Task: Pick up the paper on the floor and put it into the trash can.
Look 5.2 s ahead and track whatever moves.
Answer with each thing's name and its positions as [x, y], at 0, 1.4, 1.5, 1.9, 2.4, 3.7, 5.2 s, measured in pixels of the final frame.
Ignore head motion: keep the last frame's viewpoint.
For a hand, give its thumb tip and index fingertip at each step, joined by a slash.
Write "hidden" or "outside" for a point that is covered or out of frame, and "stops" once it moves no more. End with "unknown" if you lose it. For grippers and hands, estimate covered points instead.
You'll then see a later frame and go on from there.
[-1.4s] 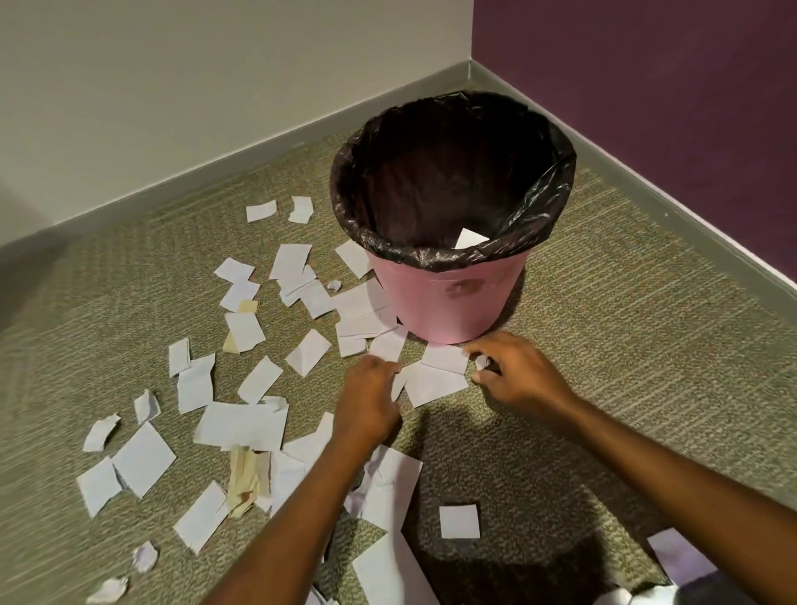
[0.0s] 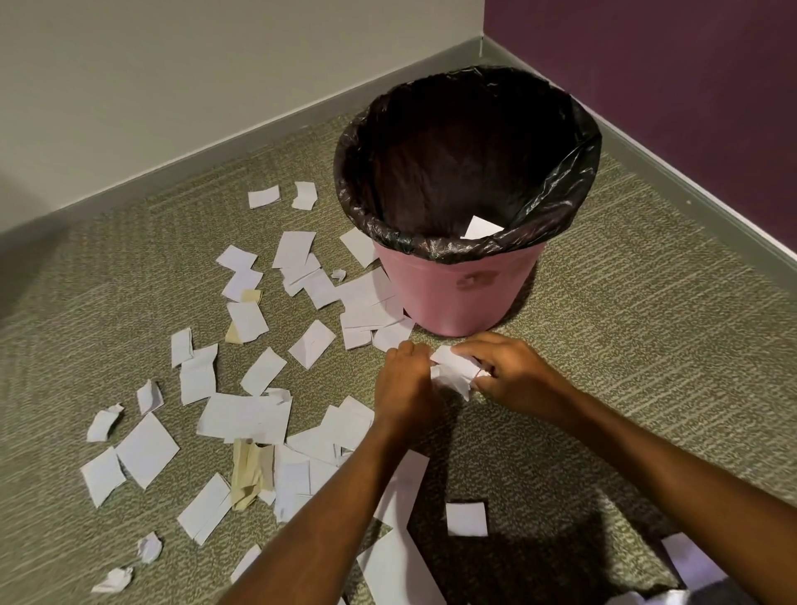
bunch of white paper scraps: [451, 380] [478, 372] [484, 372] [518, 335] [484, 119] hidden hidden
folded white paper piece: [458, 362] [509, 361] [514, 362] [561, 319] [615, 95] hidden hidden
white paper slips: [692, 560] [692, 560] [692, 560] [692, 560] [692, 560] [692, 560] outside
left hand: [432, 385]/[424, 369] [483, 394]/[457, 371] [478, 387]/[460, 375] [519, 348]/[504, 351] [473, 145]/[446, 151] [618, 489]/[588, 490] outside
right hand: [479, 382]/[452, 354] [510, 366]/[508, 362] [510, 368]/[509, 364] [561, 334]/[560, 322] [611, 125]/[626, 100] [653, 386]/[653, 374] outside/[654, 580]

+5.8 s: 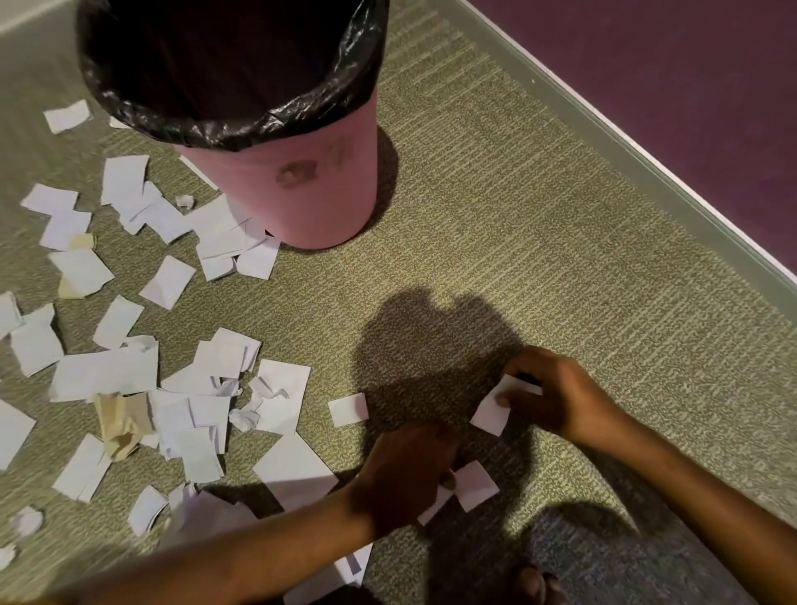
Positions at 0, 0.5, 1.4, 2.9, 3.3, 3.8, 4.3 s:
white paper slips: [502, 404] [524, 304] outside hidden hidden hidden hidden
white paper scrap: [435, 503] [474, 366] [190, 11] hidden hidden hidden hidden
small torn white paper scraps: [474, 485] [474, 485] hidden [465, 493] [474, 494] [373, 433] [361, 425]
overlapping white paper pieces: [334, 575] [334, 575] [334, 575] [334, 575] [306, 566] [312, 571] [336, 562]
left hand: [440, 464]/[447, 454] [471, 338]/[455, 339] outside/[210, 12] [288, 483]/[285, 452] [284, 568]/[299, 509] [292, 553]/[292, 554] [313, 576]/[308, 573]
right hand: [498, 397]/[504, 389] [527, 305]/[529, 297] [297, 8]/outside [451, 513]/[413, 456] [496, 515]/[438, 492] [377, 448]/[331, 421] [361, 441]/[349, 423]

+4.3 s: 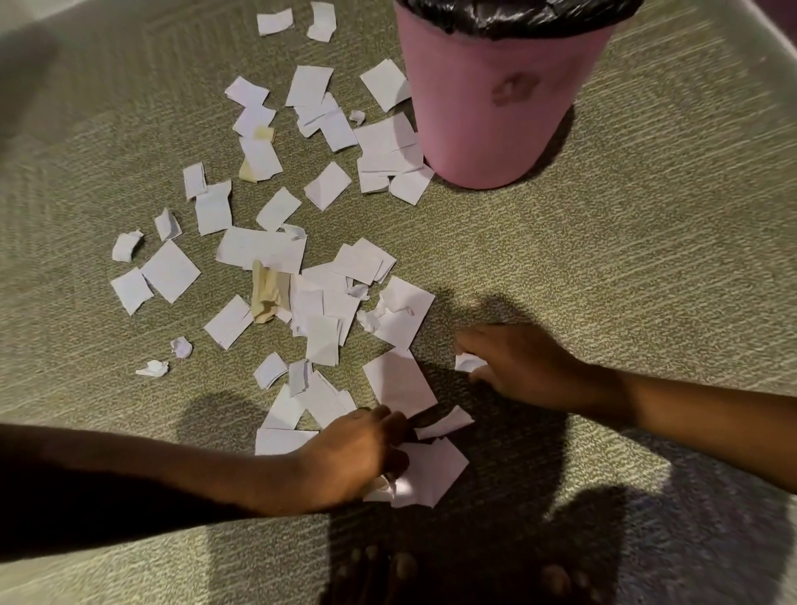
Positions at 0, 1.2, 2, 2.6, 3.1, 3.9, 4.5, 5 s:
small torn white paper scraps: [470, 363] [471, 431] [508, 317] outside hidden hidden hidden hidden
overlapping white paper pieces: [415, 474] [419, 476] [442, 351] outside hidden hidden hidden hidden
white paper sheet with torn scraps: [400, 382] [400, 382] [400, 382] [400, 382] [400, 382] [400, 382] [407, 410] [405, 407]
rectangular white paper piece: [450, 465] [450, 465] [450, 465] [450, 465] [450, 465] [450, 465] [450, 465] [439, 497]
left hand: [398, 474]/[394, 471] [416, 479]/[435, 470] [458, 333]/[441, 328] outside outside [486, 251]/[484, 267] [418, 422]/[441, 382] [408, 408]/[424, 387]
right hand: [469, 376]/[464, 355] [482, 439]/[471, 419] [484, 335]/[485, 317] outside outside [495, 271]/[483, 258] [447, 480]/[435, 418] [451, 471]/[451, 471]

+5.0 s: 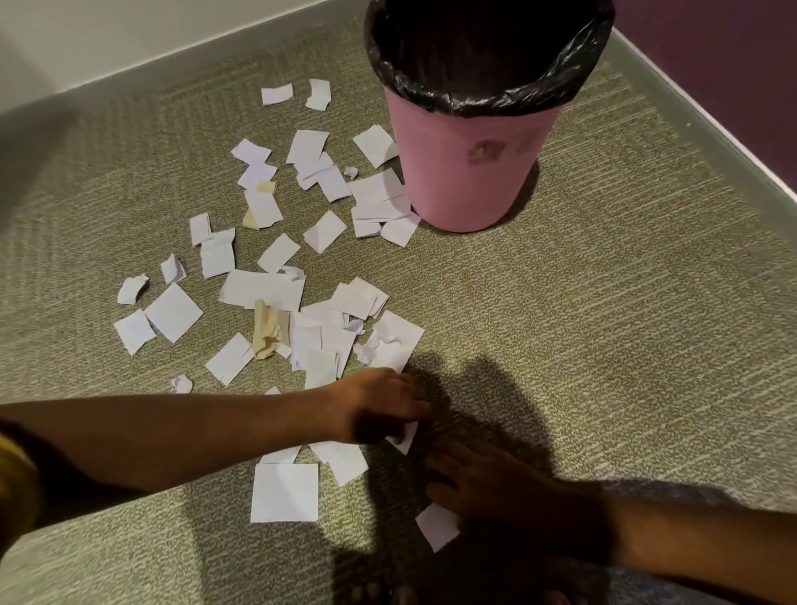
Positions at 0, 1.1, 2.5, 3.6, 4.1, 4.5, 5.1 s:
white paper sheet with torn scraps: [402, 435] [364, 365] [387, 109] [442, 44] hidden hidden hidden
rectangular white paper piece: [438, 524] [405, 336] [464, 32] hidden hidden hidden hidden
left hand: [404, 436]/[419, 414] [365, 370]/[368, 330] [382, 86]/[370, 77] [429, 10]/[420, 43] [415, 22]/[405, 55] [302, 194]/[292, 210] [270, 470]/[251, 445]
right hand: [449, 497]/[449, 497] [419, 352]/[416, 319] [492, 57]/[489, 57] [518, 44]/[514, 33] [486, 51]/[482, 37] [381, 189]/[375, 177] [353, 374]/[346, 370]

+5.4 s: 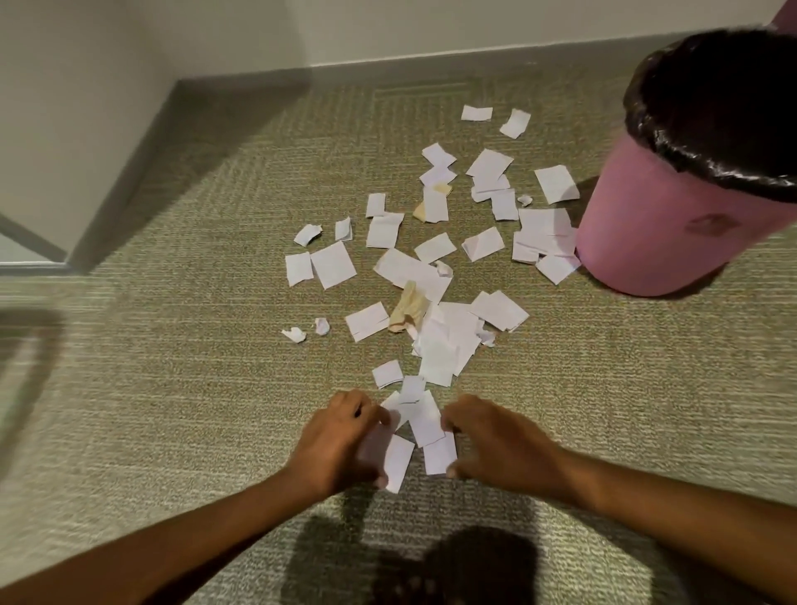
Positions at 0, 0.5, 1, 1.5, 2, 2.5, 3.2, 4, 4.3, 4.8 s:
large white paper with scraps: [394, 460] [384, 442] [402, 421] [400, 400] [387, 404] [400, 392] [409, 371] [401, 366] [454, 258] outside
bunch of white paper strips: [433, 437] [435, 435] [464, 403] [455, 389] [444, 412] [437, 419] [462, 424] [477, 416] [516, 318] outside
left hand: [385, 487]/[386, 419] [379, 441]/[375, 433] [390, 413]/[390, 393] [381, 408]/[394, 396] [376, 408]/[386, 398] [390, 401]/[401, 385] [402, 377]/[404, 362] [400, 370]/[405, 375] [459, 299]/[472, 294] [712, 55]/[748, 46]
right hand: [451, 475]/[449, 434] [427, 468]/[448, 422] [475, 407]/[486, 409] [448, 395]/[468, 371] [454, 416]/[457, 406] [422, 429]/[426, 383] [458, 408]/[459, 403] [471, 402]/[486, 403] [509, 299]/[506, 290] outside

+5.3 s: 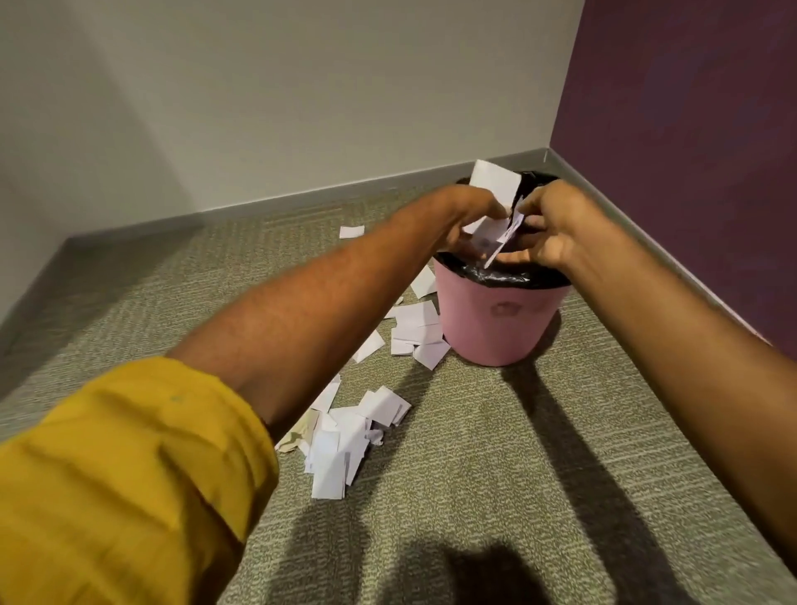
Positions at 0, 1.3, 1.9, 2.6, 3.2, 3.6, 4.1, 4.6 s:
bunch of square white papers: [222, 393] [222, 393] [222, 393] [228, 390] [234, 397] [276, 349] [361, 230] [460, 227]
small stack of white papers: [385, 407] [385, 407] [385, 407] [378, 404] [391, 402] [384, 360] [404, 229] [494, 230]
long white paper piece: [301, 386] [301, 386] [301, 386] [301, 386] [301, 386] [316, 380] [352, 381] [352, 381]
left hand: [503, 220]/[489, 226] [216, 350]/[211, 350] [195, 406]/[182, 401] [227, 386]/[208, 389] [233, 390]/[222, 386] [275, 334]/[267, 331] [360, 217]/[360, 214] [462, 202]/[466, 220]
right hand: [525, 223]/[511, 210] [343, 309]/[334, 298] [358, 385]/[349, 376] [375, 426]/[366, 389] [387, 406]/[385, 384] [370, 354]/[385, 348] [384, 210]/[403, 213] [484, 194]/[488, 193]

